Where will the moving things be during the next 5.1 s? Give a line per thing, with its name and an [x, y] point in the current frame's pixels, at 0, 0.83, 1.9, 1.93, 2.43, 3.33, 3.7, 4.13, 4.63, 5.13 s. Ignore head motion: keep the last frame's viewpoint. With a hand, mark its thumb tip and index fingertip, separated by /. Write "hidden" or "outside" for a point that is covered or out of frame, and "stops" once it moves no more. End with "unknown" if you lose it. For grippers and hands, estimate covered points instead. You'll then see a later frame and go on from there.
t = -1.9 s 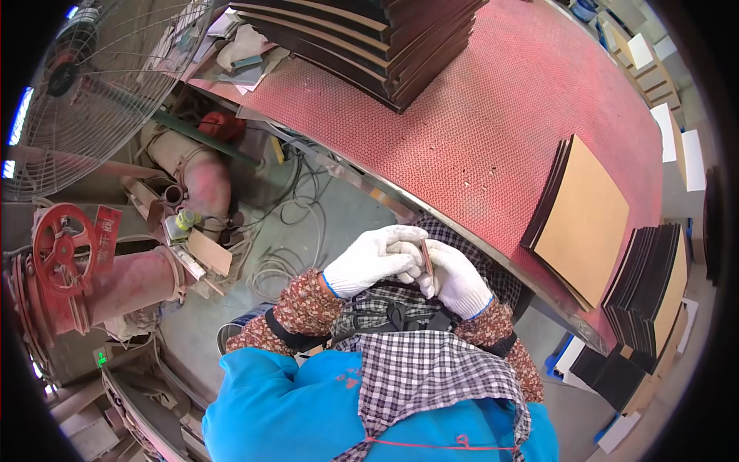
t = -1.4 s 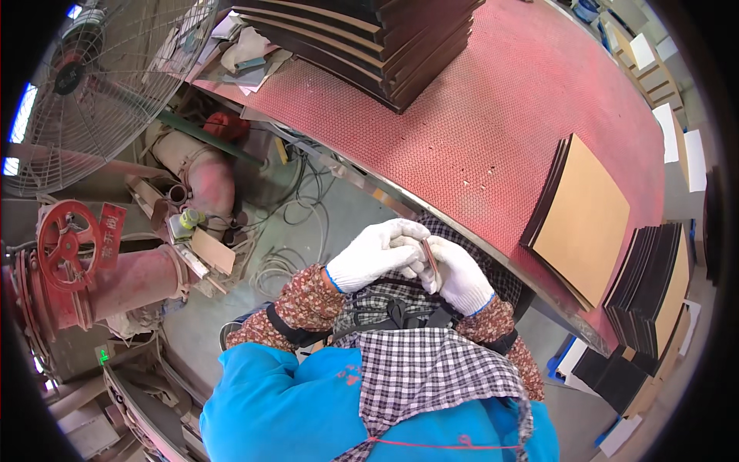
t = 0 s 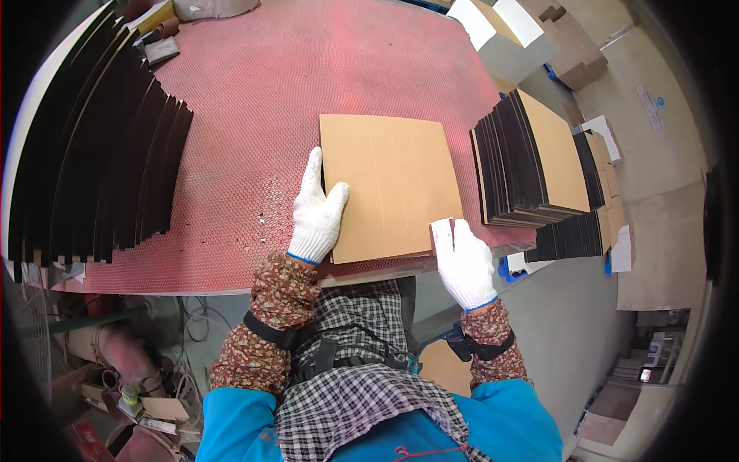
small white sanding block: [441, 234] [421, 140] [421, 232] [421, 226] [405, 141] [403, 236] [391, 152] [393, 177] [451, 232] [442, 236]
left hand: [343, 185]/[316, 152] [341, 192]/[316, 155] [345, 191]/[319, 156] [344, 192]/[319, 156] [345, 190]/[320, 157] [349, 189]/[323, 156] [352, 192]/[325, 159] [350, 188]/[324, 155] [343, 212]/[320, 185] [317, 220]/[299, 202]
right hand: [439, 235]/[448, 226] [419, 135]/[428, 143] [419, 225]/[428, 234] [417, 218]/[427, 227] [400, 141]/[411, 145] [400, 240]/[408, 235] [385, 155]/[395, 151] [394, 184]/[397, 176] [451, 234]/[453, 225] [448, 228]/[447, 234]

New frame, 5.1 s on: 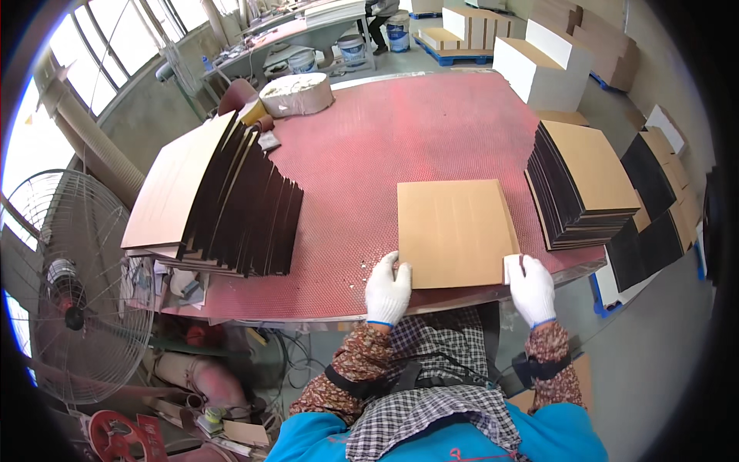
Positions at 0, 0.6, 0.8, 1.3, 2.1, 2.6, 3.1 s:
small white sanding block: [513, 268] [451, 247] [338, 220] [243, 195] [360, 255] [362, 248] [361, 245]
tan grooved panel: [457, 232] [283, 205] [189, 215] [159, 196] hidden hidden hidden
gray-white board: hidden hidden hidden hidden [286, 289] [291, 275] [348, 285]
left hand: [408, 264]/[395, 253] [210, 243]/[214, 219] [136, 247]/[148, 229] [119, 206]/[131, 216] [298, 292]/[294, 298] [298, 281]/[299, 283] [358, 312]/[349, 294]
right hand: [515, 259]/[518, 267] [461, 238]/[440, 236] [346, 212]/[330, 204] [230, 194]/[232, 166] [353, 254]/[362, 247] [350, 248]/[366, 237] [351, 246]/[366, 233]

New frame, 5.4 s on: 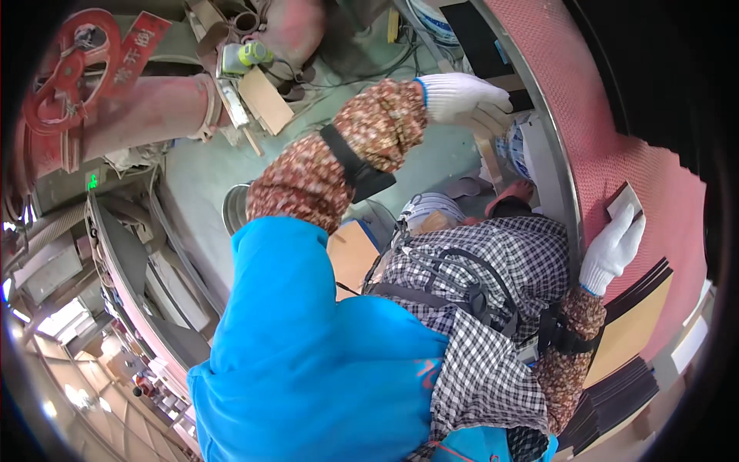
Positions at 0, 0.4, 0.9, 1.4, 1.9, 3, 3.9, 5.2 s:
small white sanding block: [625, 203] [614, 282] [568, 365] [577, 363] [584, 361] [636, 326] [588, 352] [591, 345]
left hand: [506, 107]/[514, 123] [638, 244]/[625, 221] [648, 274]/[661, 243] [627, 278]/[648, 250] [625, 277]/[647, 253] [624, 283]/[646, 258] stops
right hand: [629, 208]/[632, 205] [625, 287]/[616, 276] [567, 365]/[576, 357] [576, 365]/[585, 361] [585, 361]/[583, 363] [638, 325]/[630, 331] [592, 350]/[585, 353] [596, 343]/[585, 349]

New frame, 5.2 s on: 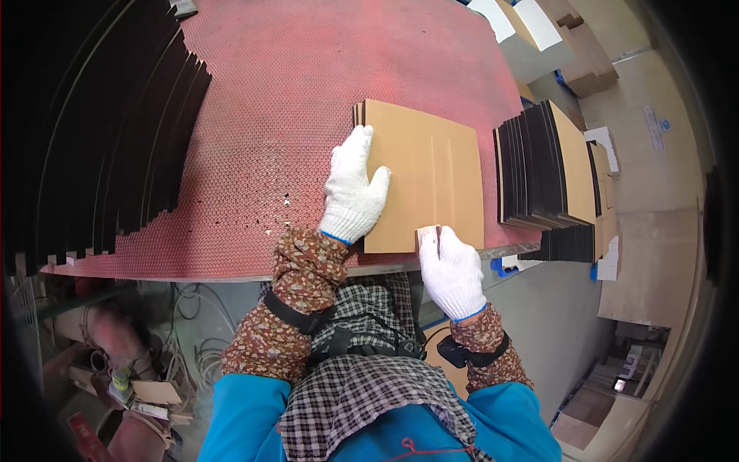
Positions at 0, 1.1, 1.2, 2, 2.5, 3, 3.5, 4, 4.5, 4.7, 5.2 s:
small white sanding block: [428, 239] [424, 229] [422, 248] [459, 253] [467, 263] hidden [195, 202] [450, 236] [452, 222] [451, 180] [451, 182]
tan grooved panel: [425, 177] [425, 177] [425, 177] [415, 185] [98, 117] hidden hidden hidden hidden hidden hidden
left hand: [381, 169]/[362, 128] [381, 171]/[362, 131] [378, 168]/[359, 129] [346, 204]/[331, 179] unknown
right hand: [427, 234]/[433, 244] [423, 221]/[431, 230] [424, 241]/[431, 249] [470, 247]/[457, 246] [482, 262]/[438, 233] unknown

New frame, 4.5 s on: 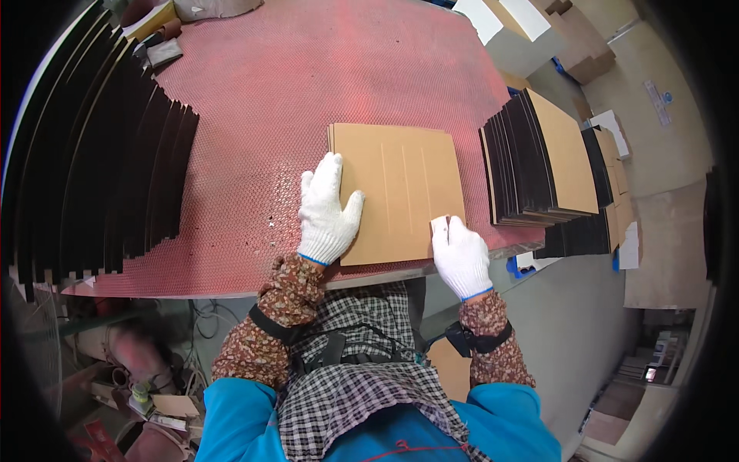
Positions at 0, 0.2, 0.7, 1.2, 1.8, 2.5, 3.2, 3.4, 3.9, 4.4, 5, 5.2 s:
small white sanding block: [440, 229] [435, 186] [437, 188] [429, 244] [415, 146] [413, 249] [398, 145] [401, 169] [449, 245] [448, 252] [222, 275] [47, 334]
tan grooved panel: [398, 194] [398, 194] [398, 194] [398, 194] [398, 194] [398, 194] [398, 194] [398, 194] [400, 191] [389, 194] [40, 175] hidden
left hand: [354, 195]/[333, 157] [354, 197]/[334, 160] [356, 193]/[336, 156] [358, 192]/[337, 156] [360, 196]/[338, 159] [364, 191]/[341, 154] [365, 197]/[342, 158] [365, 194]/[340, 156] [358, 207]/[335, 174] [335, 221]/[311, 187] unknown
right hand: [435, 223]/[444, 231] [433, 179]/[440, 190] [432, 186]/[441, 192] [428, 249]/[431, 240] [412, 144]/[421, 150] [411, 246]/[420, 250] [396, 142]/[402, 146] [397, 172]/[403, 169] [444, 242]/[451, 241] [455, 244]/[441, 245] [210, 269]/[191, 194] unknown

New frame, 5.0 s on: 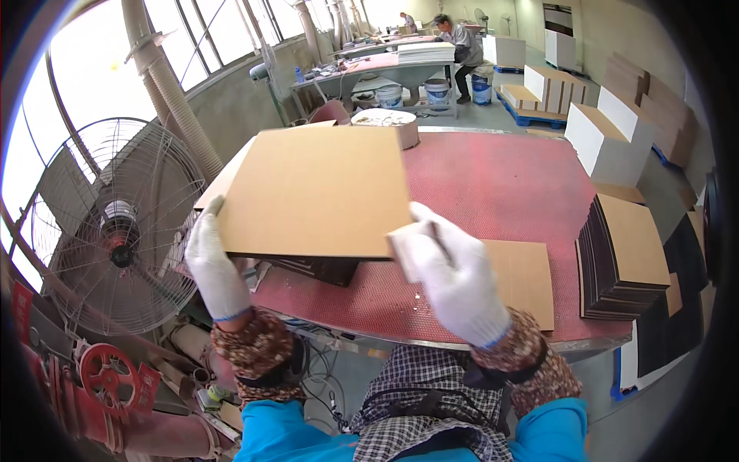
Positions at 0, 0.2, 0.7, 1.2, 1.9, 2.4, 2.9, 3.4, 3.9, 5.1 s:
small white sanding block: [412, 249] [326, 234] [279, 222] [492, 310] [535, 325] [533, 284] [534, 288] [521, 326] [519, 256] [507, 263]
tan grooved panel: [320, 193] [276, 180] [260, 170] [264, 158] [264, 158] hidden hidden hidden hidden hidden
left hand: [210, 218]/[223, 201] [179, 210]/[196, 203] [178, 192]/[191, 202] [391, 303]/[385, 277] [479, 289]/[466, 261] stops
right hand: [416, 236]/[407, 225] [326, 218]/[330, 193] [281, 214]/[292, 187] [491, 313]/[492, 302] [535, 327]/[538, 321] [531, 279]/[539, 287] [533, 283]/[540, 290] [519, 321]/[526, 328] [518, 253]/[525, 261] [505, 259]/[512, 267]

